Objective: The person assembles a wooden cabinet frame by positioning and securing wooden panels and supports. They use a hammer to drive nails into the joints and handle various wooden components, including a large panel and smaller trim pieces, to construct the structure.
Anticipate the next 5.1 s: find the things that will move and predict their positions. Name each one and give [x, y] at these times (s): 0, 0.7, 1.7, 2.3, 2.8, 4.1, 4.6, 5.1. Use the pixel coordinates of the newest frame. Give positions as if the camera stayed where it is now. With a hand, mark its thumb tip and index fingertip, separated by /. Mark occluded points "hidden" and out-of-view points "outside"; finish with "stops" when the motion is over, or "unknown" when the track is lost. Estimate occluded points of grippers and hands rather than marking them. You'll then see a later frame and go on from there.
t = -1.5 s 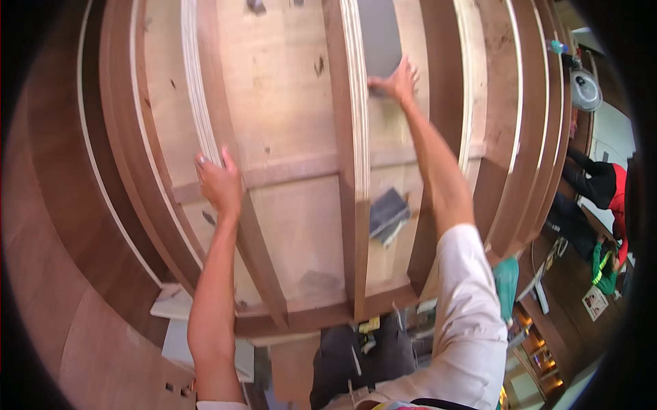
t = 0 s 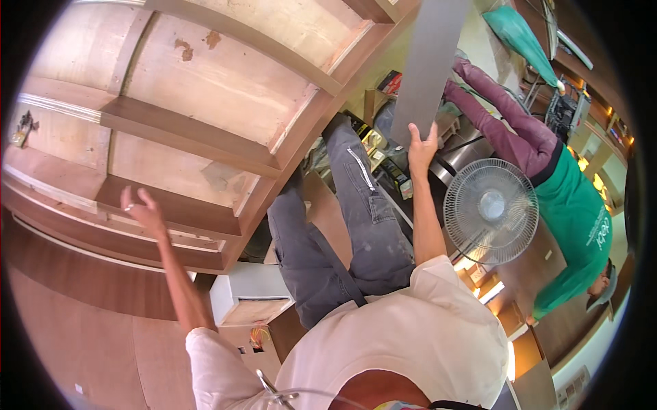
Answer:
left hand: [139, 190]/[126, 189] [232, 299]/[220, 285] outside outside outside outside [260, 398]/[261, 407] outside
right hand: [413, 124]/[425, 115] [355, 82]/[362, 61] [223, 175]/[196, 163] [109, 154]/[85, 123] [233, 106]/[226, 45] [133, 310]/[130, 305] [120, 254]/[122, 250] [79, 280]/[79, 276]

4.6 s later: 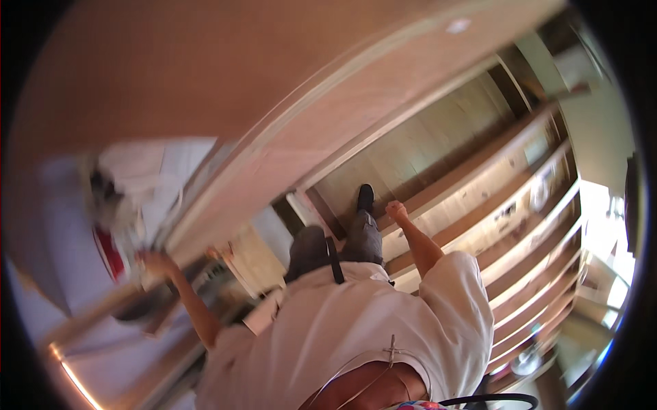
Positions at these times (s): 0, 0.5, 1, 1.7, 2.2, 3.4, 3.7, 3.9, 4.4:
cream marble-patterned panel: [305, 210] [305, 210] [305, 210] [305, 210] [305, 210] [304, 228] [301, 231] [302, 238] [313, 256]
left hand: [152, 251]/[137, 251] [150, 251]/[144, 250] [202, 259]/[197, 257] [327, 250]/[333, 248] [322, 245]/[331, 235] [314, 248]/[314, 244] [314, 253]/[314, 249] [313, 259]/[313, 255] [334, 280]/[334, 275]
right hand: [387, 204]/[386, 204] [428, 185]/[427, 179] [434, 219]/[435, 216] [324, 178]/[324, 172] [299, 205]/[312, 198] [295, 212]/[296, 209] [292, 216]/[293, 213] [291, 219]/[290, 216] [300, 239]/[298, 235]

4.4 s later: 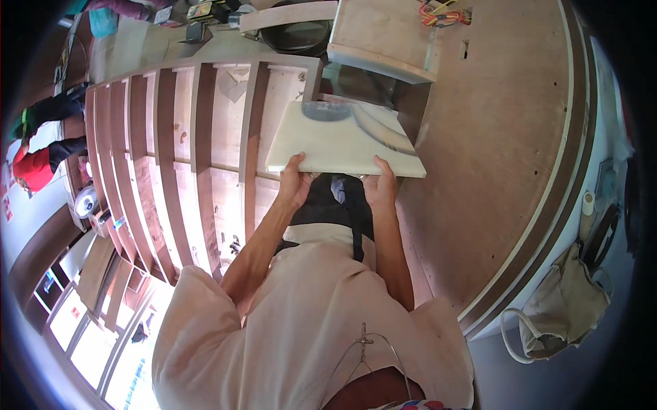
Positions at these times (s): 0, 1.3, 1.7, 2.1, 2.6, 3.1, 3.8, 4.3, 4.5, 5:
cream marble-patterned panel: [345, 138] [309, 111] [299, 105] [271, 115] [303, 116] [309, 50] [367, 26] [371, 22] [374, 19] [381, 20]
left hand: [303, 153]/[307, 148] [268, 145]/[252, 122] [267, 130]/[259, 126] [260, 128]/[258, 129] [260, 121]/[262, 125] [250, 39]/[252, 56] outside/[310, 2] outside/[323, 4] outside outside
right hand: [377, 158]/[379, 146] [344, 115]/[345, 111] [339, 104]/[340, 102] [319, 106]/[321, 107] [379, 96]/[376, 95] [366, 56]/[377, 58] [415, 23]/[427, 32] [419, 28]/[435, 31] [416, 5]/[425, 7] [441, 17]/[452, 10]

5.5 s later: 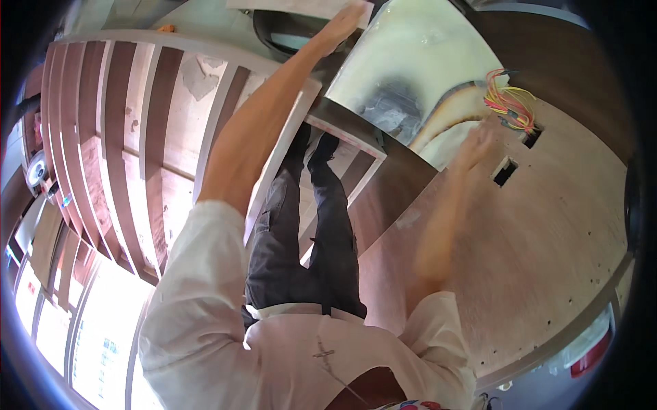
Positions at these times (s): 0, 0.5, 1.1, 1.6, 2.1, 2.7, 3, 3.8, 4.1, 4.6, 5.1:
cream marble-patterned panel: [413, 80] [400, 68] [400, 68] [400, 68] [400, 68] [400, 68] [400, 68] hidden hidden hidden hidden
brown sandpaper piece: [195, 79] [195, 79] [195, 79] [195, 79] [197, 80] [174, 113] [190, 137] [235, 287] [180, 352] hidden hidden
small bottle of yellowish liquid: hidden hidden [191, 256] [191, 256] [191, 256] [191, 256] [191, 256] [191, 256] [191, 256] [191, 256] [185, 271]
left hand: [361, 6]/[367, 12] [368, 41]/[356, 27] [235, 247]/[235, 244] [287, 271]/[291, 267] [276, 270]/[281, 266] [278, 277]/[282, 273] [285, 265]/[295, 264] [245, 293]/[245, 289] [243, 317]/[243, 313] [242, 313]/[242, 310] [195, 295]/[194, 290]
right hand: [475, 128]/[487, 127] [426, 154]/[442, 161] [245, 129]/[242, 108] [199, 74]/[220, 51] [206, 75]/[213, 70] [185, 99]/[195, 93] [215, 125]/[218, 114] [225, 267]/[226, 266] [190, 346]/[179, 331] [187, 261]/[179, 256] [189, 272]/[182, 267]

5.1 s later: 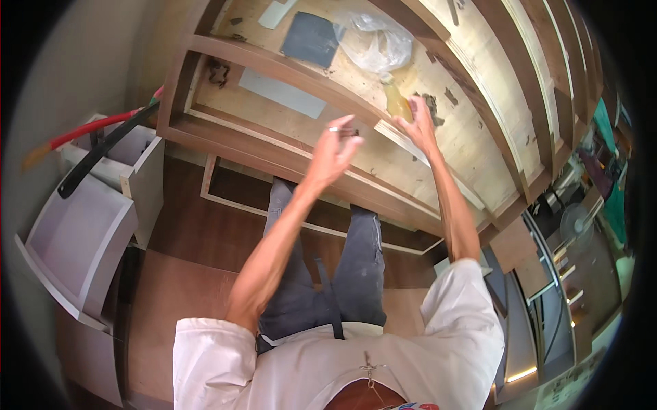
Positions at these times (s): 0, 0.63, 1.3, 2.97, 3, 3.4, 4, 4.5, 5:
small bottle of yellowish liquid: [397, 102] [306, 113] [318, 139] outside outside hidden hidden hidden hidden
small dark bottle cap: [393, 95] [394, 93] [338, 124] hidden hidden hidden hidden hidden hidden
clear plastic bag: [377, 44] [377, 44] [377, 44] [330, 14] [330, 15] outside outside hidden hidden
dark square sandpaper sheet: [312, 39] [312, 39] [312, 39] [317, 67] [318, 68] [237, 36] [152, 52] stops
light gray rectangular laminate piece: [282, 93] [282, 93] [282, 93] [280, 97] [281, 96] [226, 108] hidden hidden hidden
clump of brown edging scraps: [431, 108] [431, 108] [431, 108] [431, 108] [431, 108] [431, 108] [431, 108] [415, 106] outside
left hand: [360, 141]/[349, 117] [322, 128]/[307, 110] [310, 166]/[314, 145] [265, 88]/[249, 95] [265, 83]/[251, 94] [214, 118]/[215, 116] [182, 35]/[171, 25] outside [396, 49]/[420, 41]
right hand: [399, 117]/[409, 100] [391, 93]/[400, 84] [347, 133]/[335, 116] [315, 44]/[324, 25] [314, 43]/[324, 26] outside [403, 85]/[424, 91] [402, 102]/[427, 106] outside

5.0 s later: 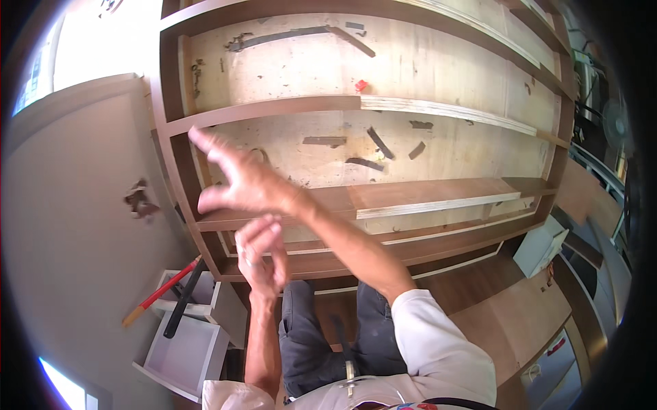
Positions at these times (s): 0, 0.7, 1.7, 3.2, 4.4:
clump of brown edging scraps: [141, 201] [151, 159] stops
long bent brown edging strip: [300, 34] [300, 34] [101, 153] hidden [154, 167]
bunch of short brown edging strips: [370, 152] [370, 152] [370, 152] [348, 160] [276, 169]
small white laminate scrap: [236, 166] [236, 166] [236, 166] [236, 166] [269, 166]
left hand: [273, 235]/[276, 226] [227, 83]/[224, 78] [225, 91]/[221, 89] [230, 82]/[227, 79] [234, 86]/[231, 84]
right hand: [203, 201]/[197, 129] [323, 43]/[326, 26] [249, 130]/[249, 127] [354, 163]/[354, 157] [287, 180]/[286, 164]

